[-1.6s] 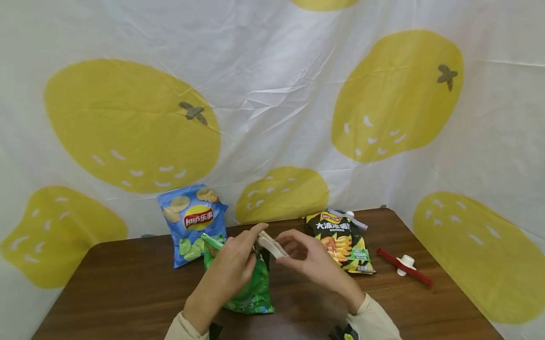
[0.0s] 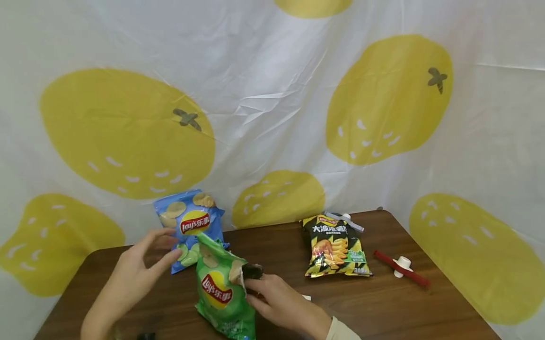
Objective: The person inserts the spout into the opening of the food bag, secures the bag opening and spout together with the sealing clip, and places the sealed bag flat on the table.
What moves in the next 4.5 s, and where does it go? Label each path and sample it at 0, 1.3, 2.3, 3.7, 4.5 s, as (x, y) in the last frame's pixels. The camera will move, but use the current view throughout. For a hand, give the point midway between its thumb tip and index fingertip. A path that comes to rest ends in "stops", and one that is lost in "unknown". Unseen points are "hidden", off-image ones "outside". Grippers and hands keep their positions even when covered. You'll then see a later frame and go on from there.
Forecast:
green Lay's chip bag: (223, 291) (208, 308) (203, 300) (222, 296) (224, 288)
left hand: (195, 240) (208, 298) (201, 291) (216, 255) (214, 246)
right hand: (247, 287) (226, 307) (230, 289) (261, 238) (260, 235)

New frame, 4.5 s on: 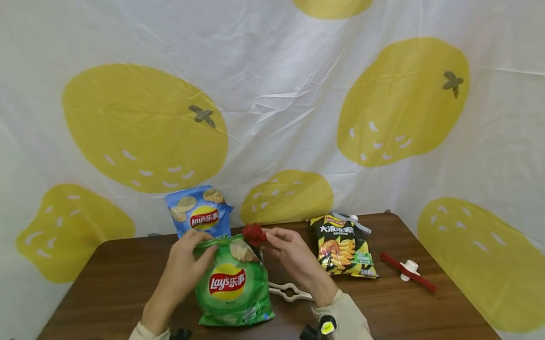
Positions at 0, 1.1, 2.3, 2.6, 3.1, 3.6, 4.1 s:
green Lay's chip bag: (232, 283) (239, 291) (240, 291) (240, 292) (242, 295) stops
red spout: (254, 235) (242, 246) (268, 251) (269, 256) (264, 253) stops
left hand: (223, 242) (249, 247) (246, 254) (247, 254) (259, 257) (259, 251) (263, 250)
right hand: (269, 233) (249, 237) (271, 245) (271, 251) (264, 249) (263, 249) (265, 242)

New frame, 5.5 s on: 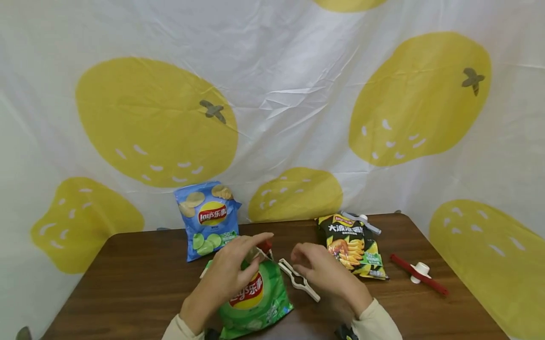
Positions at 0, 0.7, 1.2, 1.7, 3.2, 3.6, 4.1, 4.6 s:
green Lay's chip bag: (251, 297) (253, 295) (252, 293) (262, 297) (272, 303) (274, 296) (274, 296) (276, 303)
white sealing clip: (299, 280) (295, 280) (298, 262) (280, 267) (281, 261) (281, 249) (281, 251) (282, 254)
red spout: (265, 247) (265, 243) (262, 244) (272, 250) (289, 257) (294, 251) (293, 253) (299, 262)
left hand: (271, 242) (270, 239) (267, 237) (274, 241) (288, 245) (274, 237) (279, 236) (286, 245)
right hand: (294, 259) (306, 285) (308, 270) (295, 271) (290, 255) (294, 247) (291, 248) (288, 254)

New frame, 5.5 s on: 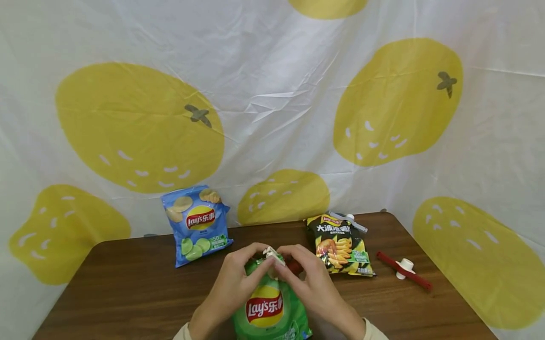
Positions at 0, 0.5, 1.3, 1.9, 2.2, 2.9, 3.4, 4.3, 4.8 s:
green Lay's chip bag: (267, 308) (268, 307) (264, 302) (257, 290) (252, 288) (259, 272) (267, 243) (271, 250) (265, 247)
white sealing clip: (272, 257) (274, 259) (273, 261) (275, 253) (272, 256) (276, 237) (285, 216) (290, 229) (291, 233)
red spout: (294, 267) (294, 269) (285, 260) (285, 252) (279, 252) (281, 233) (289, 213) (298, 227) (298, 230)
left hand: (279, 252) (280, 253) (263, 238) (245, 269) (242, 270) (247, 255) (257, 233) (249, 241) (205, 239)
right hand: (277, 255) (277, 258) (282, 267) (280, 257) (285, 267) (288, 269) (290, 243) (287, 243) (241, 241)

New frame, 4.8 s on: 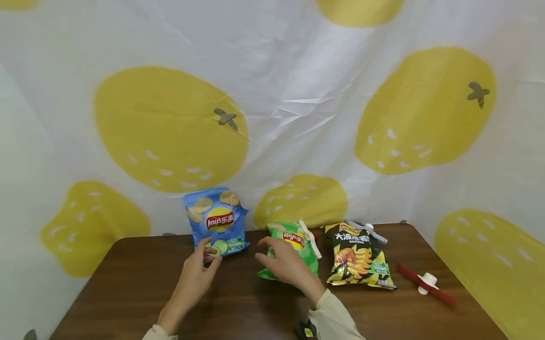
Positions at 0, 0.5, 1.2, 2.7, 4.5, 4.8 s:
blue Lay's chip bag: (217, 223) (217, 224) (217, 227) (258, 251) (286, 278) (280, 278)
red sealing clip with white spout: (427, 285) (427, 285) (427, 285) (427, 285) (424, 280) (414, 276)
left hand: (224, 241) (205, 240) (205, 246) (244, 254) (290, 253) (316, 263)
right hand: (260, 244) (245, 237) (246, 242) (290, 258) (426, 274) (418, 273)

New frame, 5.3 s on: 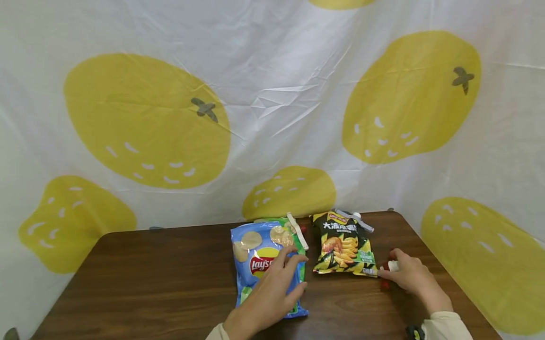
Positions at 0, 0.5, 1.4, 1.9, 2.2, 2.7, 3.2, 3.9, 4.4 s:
red sealing clip with white spout: (390, 268) (388, 254) (269, 267) (270, 259) (272, 258) (277, 261) (273, 258) (276, 263) (277, 262)
left hand: (311, 266) (308, 264) (269, 252) (268, 249) (264, 247) (264, 253) (265, 251) (267, 253) (262, 245)
right hand: (380, 257) (382, 250) (282, 262) (274, 253) (277, 252) (281, 255) (283, 247) (288, 255) (288, 256)

